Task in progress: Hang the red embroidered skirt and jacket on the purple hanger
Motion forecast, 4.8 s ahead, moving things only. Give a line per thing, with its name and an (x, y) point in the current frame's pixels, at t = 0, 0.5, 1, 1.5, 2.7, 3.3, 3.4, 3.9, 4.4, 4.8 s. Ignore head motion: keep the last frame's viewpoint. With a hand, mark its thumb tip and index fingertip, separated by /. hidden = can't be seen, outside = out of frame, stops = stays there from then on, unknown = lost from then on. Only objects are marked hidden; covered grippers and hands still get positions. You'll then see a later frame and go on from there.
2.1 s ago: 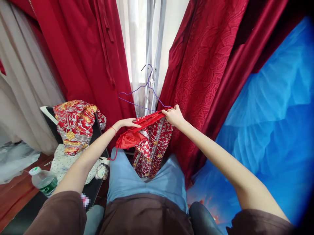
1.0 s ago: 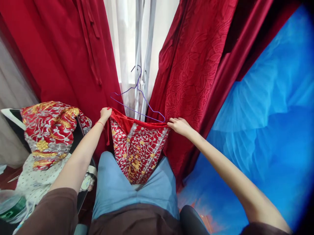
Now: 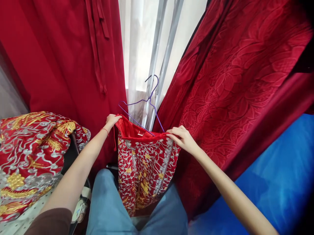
red embroidered skirt: (145, 166) (139, 163) (142, 162) (145, 159) (146, 169) (144, 169) (144, 169) (145, 170) (144, 173) (143, 178)
purple wire hanger: (148, 104) (147, 105) (147, 104) (150, 105) (153, 107) (153, 107) (153, 106) (154, 107) (154, 107) (153, 101)
left hand: (121, 116)/(118, 118) (116, 112)/(116, 114) (112, 110)/(108, 113) (114, 96)/(108, 101) (122, 118)/(131, 122) (130, 137)/(132, 128) (130, 137)/(131, 128) (127, 128)/(128, 129) (124, 124)/(124, 126) (125, 124)/(126, 124)
right hand: (167, 134)/(166, 135) (158, 132)/(159, 136) (163, 132)/(166, 138) (168, 133)/(175, 137) (142, 123)/(141, 121) (147, 138)/(144, 133) (147, 138)/(145, 133) (138, 141)/(140, 134) (133, 134)/(130, 122) (142, 114)/(141, 119)

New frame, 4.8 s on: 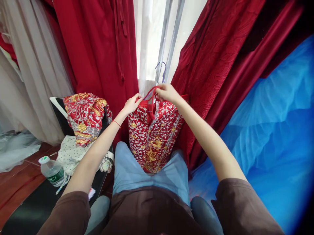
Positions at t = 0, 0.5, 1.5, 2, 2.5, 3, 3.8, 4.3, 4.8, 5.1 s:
red embroidered skirt: (155, 134) (155, 133) (155, 132) (160, 129) (158, 131) (158, 131) (156, 132) (156, 130) (155, 123) (155, 122)
purple wire hanger: (162, 80) (163, 85) (164, 84) (165, 85) (163, 84) stops
left hand: (142, 99)/(142, 100) (142, 99)/(140, 97) (150, 107)/(145, 101) (149, 99)/(143, 103) (146, 98)/(144, 100) (138, 96)/(138, 91) (148, 91)/(146, 92) (152, 95)/(147, 98) stops
right hand: (155, 89)/(153, 93) (138, 86)/(138, 87) (160, 111)/(158, 115) (149, 129)/(149, 131) (167, 103)/(168, 98) (170, 97)/(166, 97) (158, 101)/(155, 99) (156, 94)/(155, 96) (146, 124)/(146, 126) (145, 126)/(145, 127)

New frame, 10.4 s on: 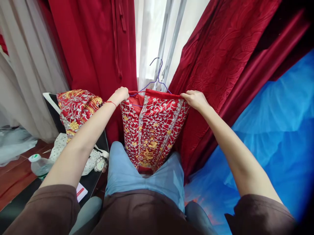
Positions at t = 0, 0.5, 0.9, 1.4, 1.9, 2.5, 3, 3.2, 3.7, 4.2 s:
left hand: (128, 96)/(126, 94) (130, 89)/(128, 90) unknown
right hand: (185, 97)/(180, 96) (176, 99)/(170, 99) (177, 93)/(175, 93) (153, 101)/(156, 97) (147, 100)/(146, 99) (134, 95)/(134, 96) (142, 115)/(143, 117) (140, 122)/(141, 124) (138, 122)/(138, 126) unknown

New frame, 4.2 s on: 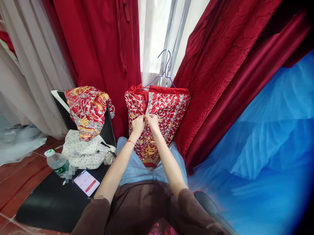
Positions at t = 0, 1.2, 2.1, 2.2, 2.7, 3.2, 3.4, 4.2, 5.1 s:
red embroidered skirt: (156, 120) (156, 122) (157, 114) (158, 114) (157, 112) (156, 112) (157, 111) (158, 108) (161, 110)
left hand: (144, 119)/(144, 119) (133, 85)/(134, 89) (134, 82)/(133, 88) (135, 84)/(134, 90) (136, 86)/(135, 92) (144, 106)/(142, 107) (145, 104)/(144, 107) (145, 108)/(146, 109) (146, 116)/(146, 117)

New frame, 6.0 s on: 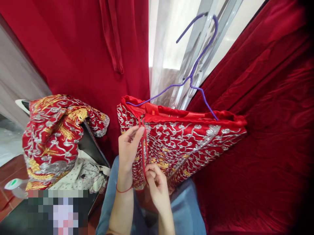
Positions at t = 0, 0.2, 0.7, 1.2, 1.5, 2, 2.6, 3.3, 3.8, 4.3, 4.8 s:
red embroidered skirt: (172, 145) (172, 142) (171, 143) (170, 143) (171, 140) (171, 138) (172, 140) (173, 138) (170, 139) (168, 143) (166, 141)
left hand: (141, 129)/(144, 128) (137, 125)/(133, 119) (137, 131)/(140, 123) (137, 136)/(140, 132) (139, 136)/(138, 136) (115, 142)/(118, 147) (113, 149)/(119, 156) (131, 145)/(126, 136) (144, 146)/(146, 146) (125, 132)/(128, 136) (136, 126)/(138, 120)
right hand: (148, 169)/(145, 175) (151, 166)/(147, 169) (149, 164)/(146, 167) (151, 168)/(150, 169) (151, 168)/(149, 169) (157, 167)/(155, 169) (163, 167)/(161, 169) (154, 162)/(153, 161) (154, 151)/(153, 143) (154, 127)/(150, 126) (162, 122)/(159, 125)

